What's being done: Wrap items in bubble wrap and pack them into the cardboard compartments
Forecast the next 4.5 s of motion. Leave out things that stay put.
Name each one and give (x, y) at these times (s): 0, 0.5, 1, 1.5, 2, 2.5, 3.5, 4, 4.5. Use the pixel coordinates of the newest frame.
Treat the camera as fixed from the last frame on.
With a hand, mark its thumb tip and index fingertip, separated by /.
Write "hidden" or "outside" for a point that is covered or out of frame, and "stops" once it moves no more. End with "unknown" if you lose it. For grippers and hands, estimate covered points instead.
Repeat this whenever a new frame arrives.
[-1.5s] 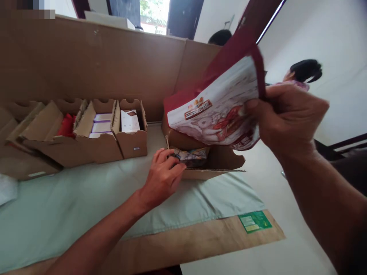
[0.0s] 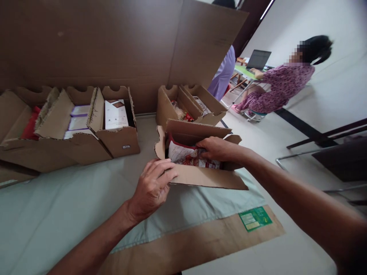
red and white snack bag: (193, 154) (197, 154) (197, 154) (197, 154) (197, 154) (197, 154) (197, 154) (168, 169) (169, 170)
open cardboard box: (200, 159) (200, 158) (208, 161) (204, 167) (199, 187) (198, 198) (177, 175) stops
left hand: (166, 176)/(180, 175) (168, 175)/(179, 170) (174, 165)/(188, 156) (168, 163)/(171, 167) (167, 143)/(179, 132) (162, 222)/(166, 188) (150, 200)/(141, 177) (152, 193)/(150, 192) (154, 204)/(154, 196)
right hand: (201, 154)/(196, 153) (228, 149)/(221, 147) (232, 144)/(226, 136) (226, 143)/(227, 140) outside (200, 227)/(197, 223) (219, 197)/(215, 187) (200, 166)/(202, 169) (198, 168)/(202, 170)

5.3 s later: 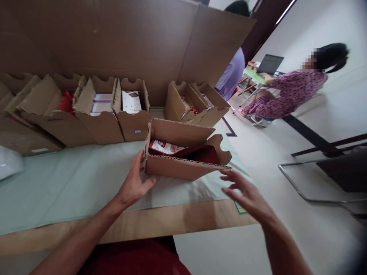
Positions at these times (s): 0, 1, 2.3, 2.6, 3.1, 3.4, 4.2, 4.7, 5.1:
folded bubble wrap sheet: hidden hidden (69, 182) (94, 180) (105, 183) (99, 184) (115, 180) (109, 188) (61, 213)
left hand: (155, 176)/(145, 149) (70, 183)/(70, 169) (92, 197)/(97, 195) (114, 208)/(120, 204) (73, 181)/(76, 170) (61, 180)/(66, 173) (99, 190)/(99, 178) (85, 189)/(94, 184) (51, 206)/(63, 203)

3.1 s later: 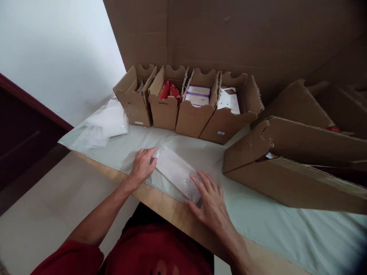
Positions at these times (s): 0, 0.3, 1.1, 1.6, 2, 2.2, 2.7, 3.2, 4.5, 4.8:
folded bubble wrap sheet: (177, 173) (176, 173) (191, 176) (184, 181) (149, 181) (128, 184) (82, 172) (105, 127) hidden hidden
clear bubble wrap sheet: hidden hidden hidden hidden hidden hidden (118, 119) (189, 167) (209, 199) (208, 199)
left hand: (154, 158)/(158, 150) (156, 156)/(157, 151) (178, 179)/(174, 167) (172, 173)/(171, 170) (147, 172)/(149, 173) (122, 174)/(127, 176) (79, 166)/(84, 166) (100, 121)/(88, 109) (188, 205)/(195, 181) (186, 199)/(193, 188)
right hand: (189, 195)/(188, 175) (196, 195)/(189, 185) (211, 195)/(200, 184) (211, 192)/(202, 179) (167, 170)/(162, 167) (131, 140)/(125, 131) (136, 125)/(133, 121) (204, 176)/(201, 175) (224, 211)/(217, 202) (233, 216)/(225, 210)

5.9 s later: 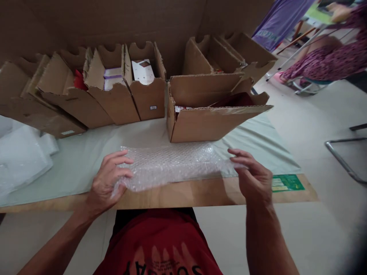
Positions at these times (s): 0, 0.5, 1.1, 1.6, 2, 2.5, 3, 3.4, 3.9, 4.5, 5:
clear bubble wrap sheet: (175, 165) (174, 175) (177, 175) (174, 178) (173, 179) (174, 174) (172, 174) (175, 175) (176, 173) (161, 174) (158, 171)
left hand: (126, 176)/(133, 178) (132, 181)/(139, 173) (148, 188)/(149, 171) (146, 205)/(154, 187) (130, 191)/(136, 189) (133, 170)/(130, 171) (132, 169)/(129, 162) (133, 171)/(129, 160) (130, 169)/(127, 171) (142, 127)/(148, 121) (136, 193)/(150, 177)
right hand: (234, 164)/(231, 160) (222, 178)/(216, 167) (224, 177)/(227, 163) (208, 203)/(197, 193) (222, 188)/(219, 185) (218, 188)/(217, 177) (218, 171)/(221, 167) (218, 170)/(225, 163) (219, 169)/(224, 173) (177, 209)/(173, 193) (172, 206)/(169, 196)

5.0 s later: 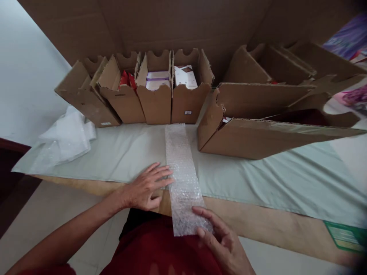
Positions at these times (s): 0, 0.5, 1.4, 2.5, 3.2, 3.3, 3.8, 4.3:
clear bubble wrap sheet: (183, 180) (179, 157) (179, 152) (180, 165) (181, 182) (190, 186) outside (290, 134)
left hand: (157, 197)/(173, 184) (168, 166)/(168, 164) (168, 161)/(167, 152) (171, 168)/(172, 161) (181, 179)/(176, 167) (193, 189)/(186, 175) (232, 136)/(257, 112) (230, 139)/(243, 142)
right hand: (198, 224)/(193, 211) (185, 153)/(182, 148) (181, 178)/(174, 162) (183, 179)/(181, 168) (192, 187)/(193, 171) (195, 198)/(196, 167) outside (319, 130)/(310, 136)

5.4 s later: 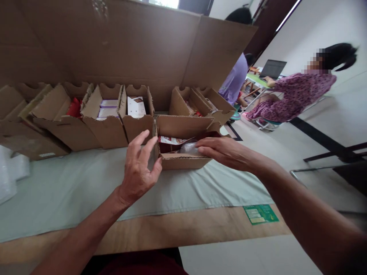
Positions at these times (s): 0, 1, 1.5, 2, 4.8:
open cardboard box: (188, 144) (190, 160) (186, 170) (158, 164) (166, 152)
clear bubble wrap sheet: (190, 149) (201, 153) stops
left hand: (160, 158)/(160, 138) (152, 171)/(159, 165) unknown
right hand: (199, 146)/(194, 150) (209, 173)/(205, 162) (194, 204)/(183, 191) (142, 247)/(143, 222) (184, 148)/(180, 137)

